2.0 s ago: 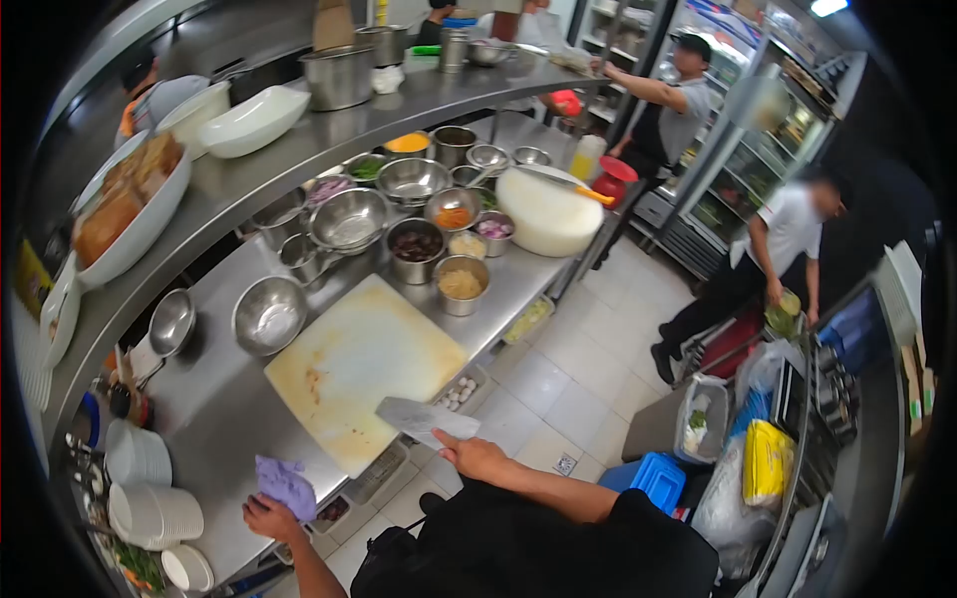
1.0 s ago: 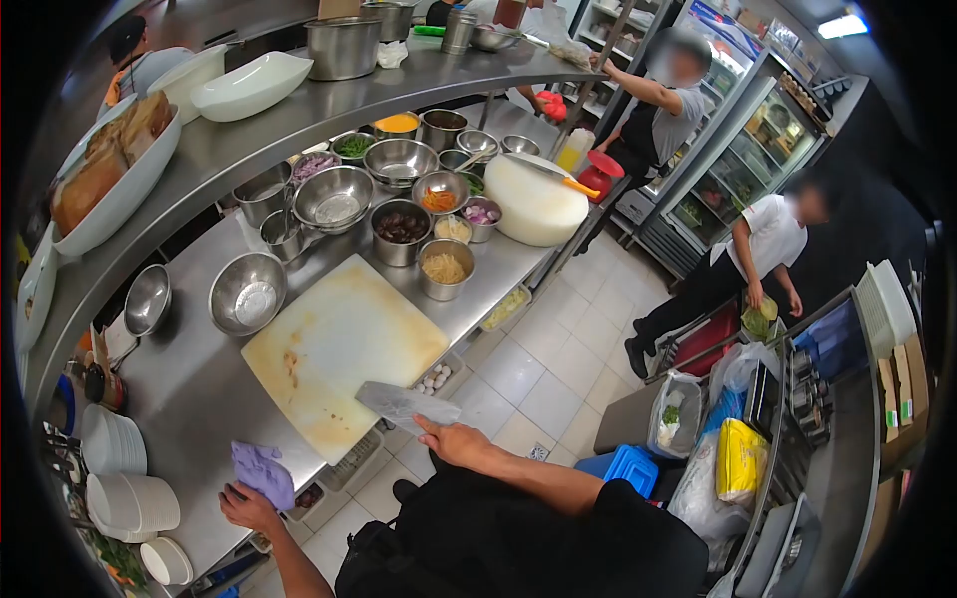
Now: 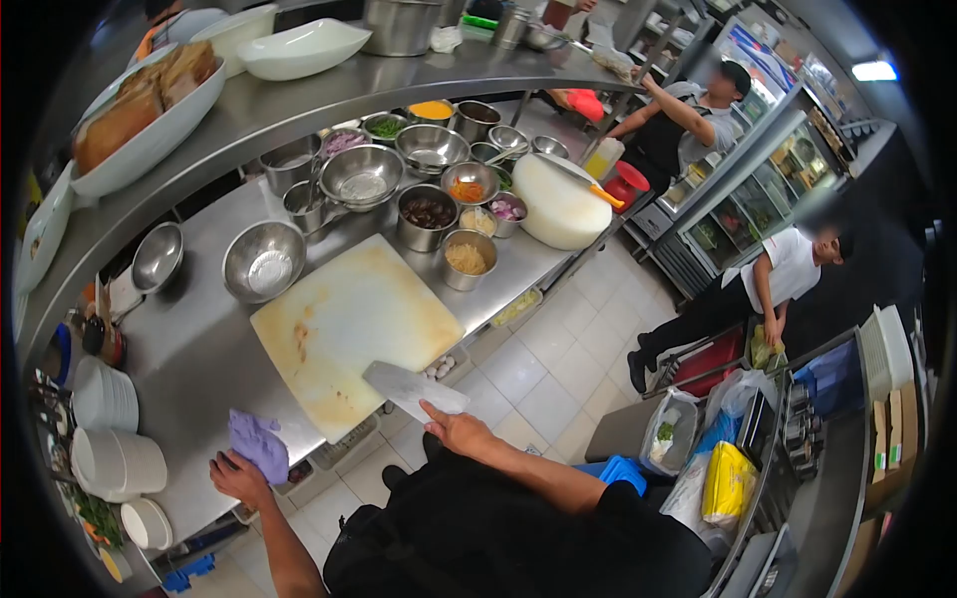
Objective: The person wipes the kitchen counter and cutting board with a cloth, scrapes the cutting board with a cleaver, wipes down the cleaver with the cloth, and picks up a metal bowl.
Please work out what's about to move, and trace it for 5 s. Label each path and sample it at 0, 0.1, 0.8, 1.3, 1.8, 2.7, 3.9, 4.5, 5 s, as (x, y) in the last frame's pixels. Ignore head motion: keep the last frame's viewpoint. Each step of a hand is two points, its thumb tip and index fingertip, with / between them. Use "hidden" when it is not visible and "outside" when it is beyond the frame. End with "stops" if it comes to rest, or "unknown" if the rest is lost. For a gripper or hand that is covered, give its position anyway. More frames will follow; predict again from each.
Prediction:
steel cleaver: (413, 390) (410, 390) (339, 371) (385, 402) (396, 393) (318, 324) (293, 348) (306, 349) (390, 395)
right hand: (427, 427)/(425, 402) (429, 427)/(426, 402) (357, 396)/(356, 379) (394, 420)/(392, 401) (410, 411)/(411, 392) (338, 344)/(343, 330) (309, 371)/(317, 352) (316, 379)/(325, 364) (402, 422)/(404, 398)

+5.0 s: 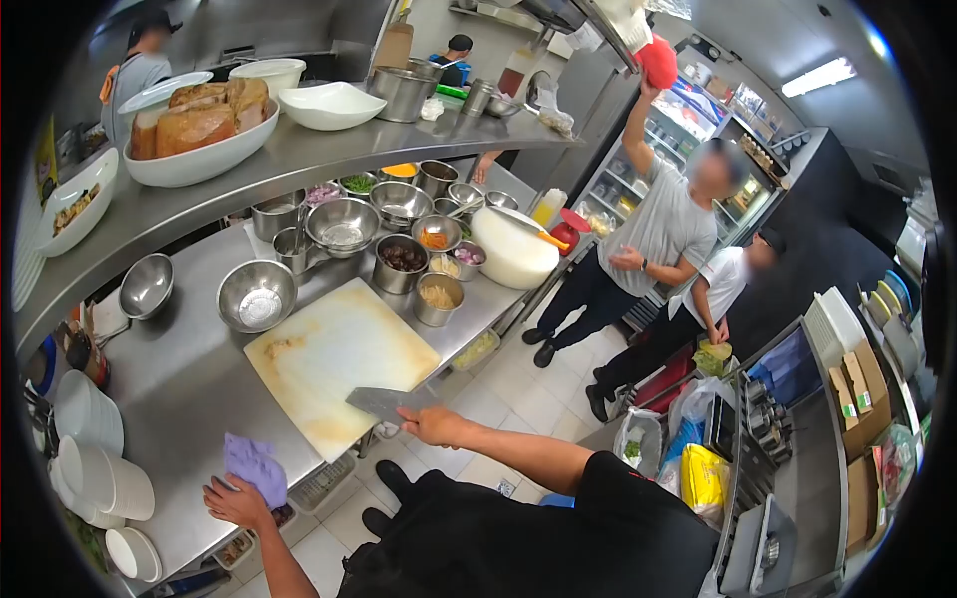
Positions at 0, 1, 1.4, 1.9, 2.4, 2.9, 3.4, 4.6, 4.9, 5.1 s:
steel cleaver: (389, 405) (394, 409) (394, 410) (395, 411) (400, 408) (399, 412) (385, 424) (296, 378) (323, 424) (281, 379)
left hand: (227, 477)/(211, 481) (226, 477)/(211, 482) (225, 478)/(211, 482) (226, 477)/(212, 481) (227, 476)/(213, 481) (225, 477)/(213, 482) (231, 474)/(208, 470) (242, 471)/(221, 460) stops
right hand: (402, 426)/(400, 409) (405, 433)/(401, 412) (404, 434)/(400, 414) (406, 436)/(402, 416) (410, 434)/(404, 416) (408, 439)/(403, 419) (394, 453)/(395, 432) (310, 398)/(316, 388) (338, 444)/(344, 430) (295, 398)/(302, 387)

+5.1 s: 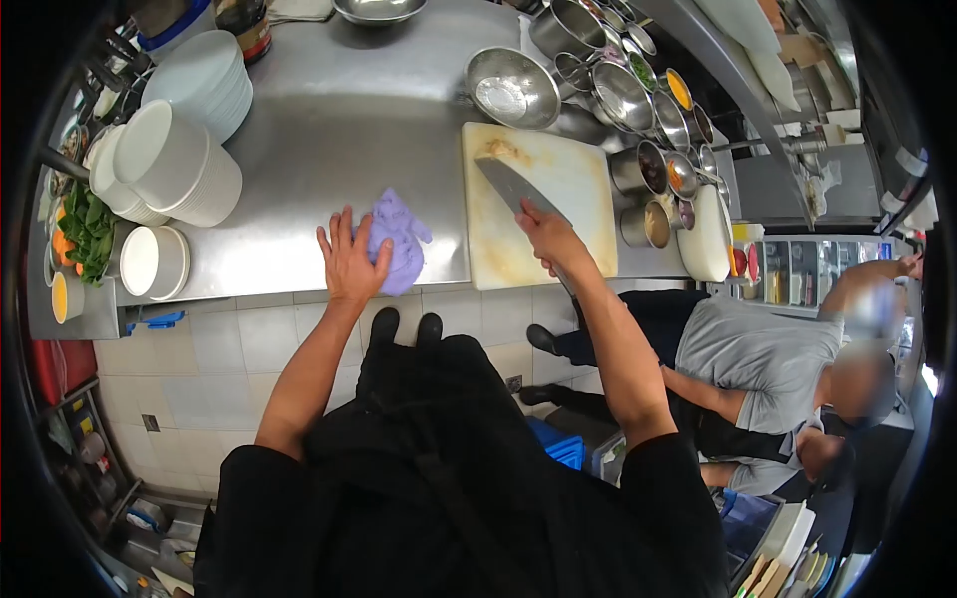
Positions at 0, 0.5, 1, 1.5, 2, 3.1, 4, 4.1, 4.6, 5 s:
steel cleaver: (517, 193) (542, 205) (563, 239) (618, 239) (621, 202) (578, 143) (632, 178) (608, 170) (640, 207) (585, 184)
perforated metal bowl: (513, 88) (513, 88) (513, 88) (513, 88) (513, 88) (486, 67) (439, 407) (434, 410) (428, 427) (435, 378)
left hand: (387, 243)/(367, 217) (390, 242)/(370, 216) (389, 238)/(370, 213) (393, 239)/(374, 213) (401, 235)/(377, 207) (458, 109)/(448, 111) (446, 451)/(433, 447) (443, 452)/(430, 448) (445, 463)/(432, 459) (439, 427)/(431, 422)
right hand: (524, 224)/(526, 214) (549, 238)/(551, 227) (571, 266)/(570, 253) (634, 263)/(630, 251) (635, 224)/(626, 207) (605, 163)/(591, 148) (646, 192)/(635, 176) (631, 188)/(619, 171) (656, 219)/(644, 204) (615, 208)/(600, 192)

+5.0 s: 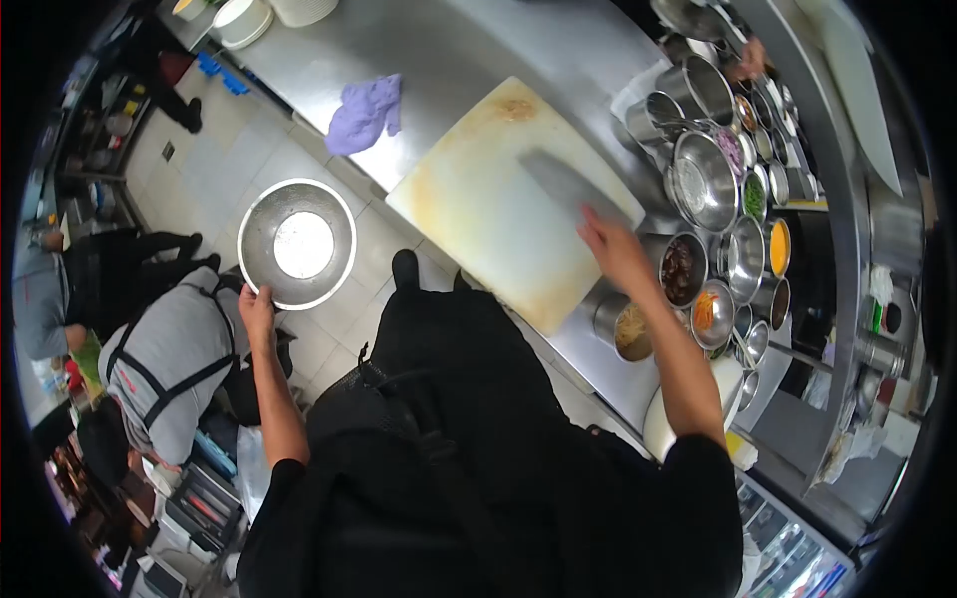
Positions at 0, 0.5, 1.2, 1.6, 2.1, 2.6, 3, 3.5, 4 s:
steel cleaver: (568, 185) (520, 189) (573, 139) (572, 136) (558, 133) (554, 130) (559, 133) (376, 223) (354, 443)
perforated metal bowl: (296, 244) (327, 251) (340, 289) (333, 316) (329, 319) (326, 336) (328, 360) (342, 404) (460, 496)
left hand: (267, 288)/(267, 279) (292, 289)/(293, 281) (316, 334)/(312, 323) (320, 361)/(317, 354) (316, 362)/(311, 352) (318, 377)/(315, 369) (323, 397)/(321, 391) (357, 439)/(355, 435) (489, 505)/(487, 501)
right hand: (582, 235)/(584, 212) (533, 236)/(541, 208) (585, 154)/(591, 188) (581, 150)/(588, 184) (568, 148)/(578, 177) (562, 146)/(576, 170) (559, 155)/(576, 176) (404, 229)/(444, 248) (361, 435)/(383, 412)

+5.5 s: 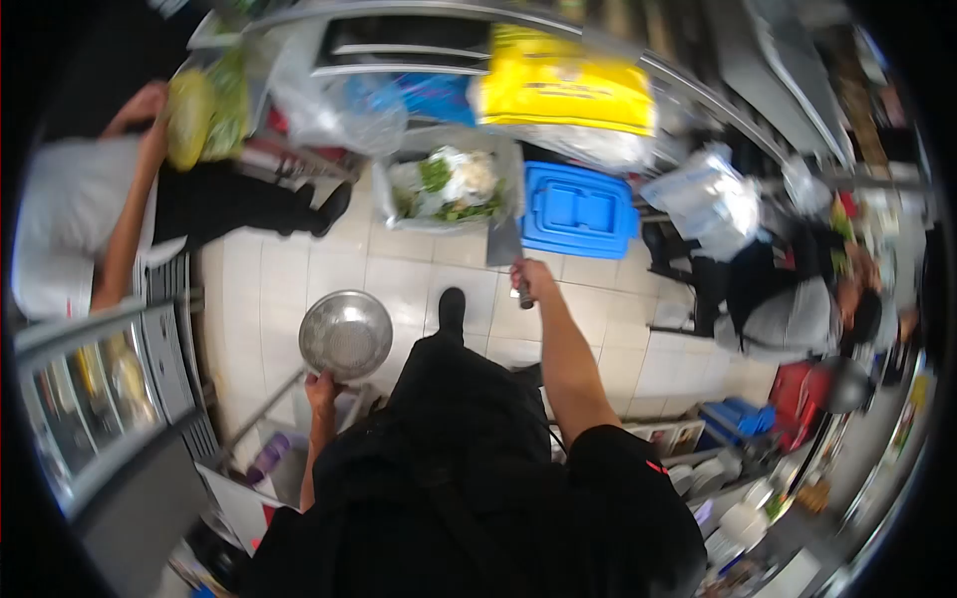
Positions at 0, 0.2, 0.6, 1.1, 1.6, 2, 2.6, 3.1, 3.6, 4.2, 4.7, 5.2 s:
steel cleaver: (505, 236) (537, 308) (614, 420) (651, 531) (623, 577) (625, 566) (620, 563) (610, 566) stops
purple cloth: (697, 517) (697, 517) (697, 517) (697, 517) (697, 517) (697, 517) (673, 548) (610, 577) (640, 569) (621, 579) (643, 570) (609, 574)
perforated metal bowl: (345, 333) (382, 306) (572, 278) (717, 457) (718, 535) (731, 534) (720, 544) stops
left hand: (328, 370)/(328, 366) (341, 325)/(340, 320) (495, 251)/(496, 239) (691, 408)/(689, 401) (717, 498)/(716, 494) (728, 508)/(726, 505) (676, 548)/(678, 551) (614, 575)/(604, 580) (648, 571)/(640, 576) (622, 581)/(620, 583) (642, 574)/(638, 577) (614, 578)/(611, 576)
right hand: (514, 264)/(512, 271) (537, 326)/(535, 335) (599, 436)/(597, 437) (630, 534)/(626, 534) (616, 572)/(613, 567) (625, 560)/(623, 555) (625, 556)/(623, 549) (622, 558)/(619, 551) stops

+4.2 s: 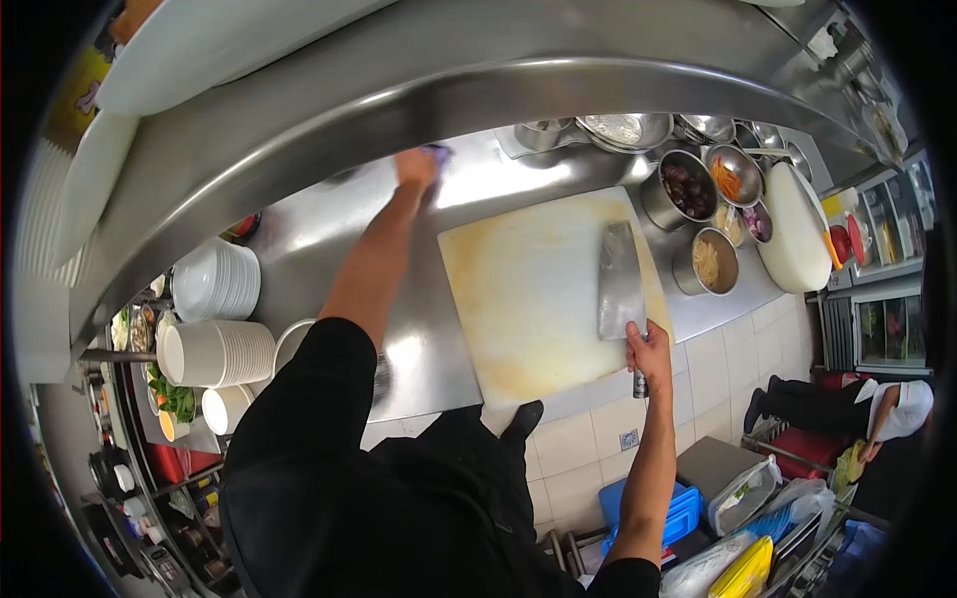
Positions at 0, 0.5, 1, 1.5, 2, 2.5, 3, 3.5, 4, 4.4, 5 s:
steel cleaver: (621, 286) (625, 290) (634, 285) (629, 287) (632, 286) (639, 286) (637, 281) (635, 287) (638, 304) (670, 393) (669, 437)
purple cloth: (434, 160) (432, 212) (523, 201) (479, 216) (454, 274) (474, 300) (536, 198) (421, 246) (456, 317) (562, 292) (526, 270)
left hand: (436, 157)/(430, 149) (434, 206)/(441, 194) (518, 198)/(519, 199) (473, 236)/(463, 226) (447, 296)/(447, 283) (469, 330)/(463, 315) (512, 209)/(526, 204) (420, 277)/(424, 263) (452, 337)/(453, 318) (531, 285)/(544, 274) (536, 299)/(542, 295)
right hand: (629, 321)/(629, 333) (631, 324)/(630, 334) (637, 321)/(633, 333) (635, 321)/(633, 336) (637, 316)/(636, 332) (638, 320)/(634, 331) (641, 315)/(637, 331) (641, 317)/(638, 334) (647, 332)/(641, 348) (666, 436)/(657, 444) (655, 479)/(644, 483)

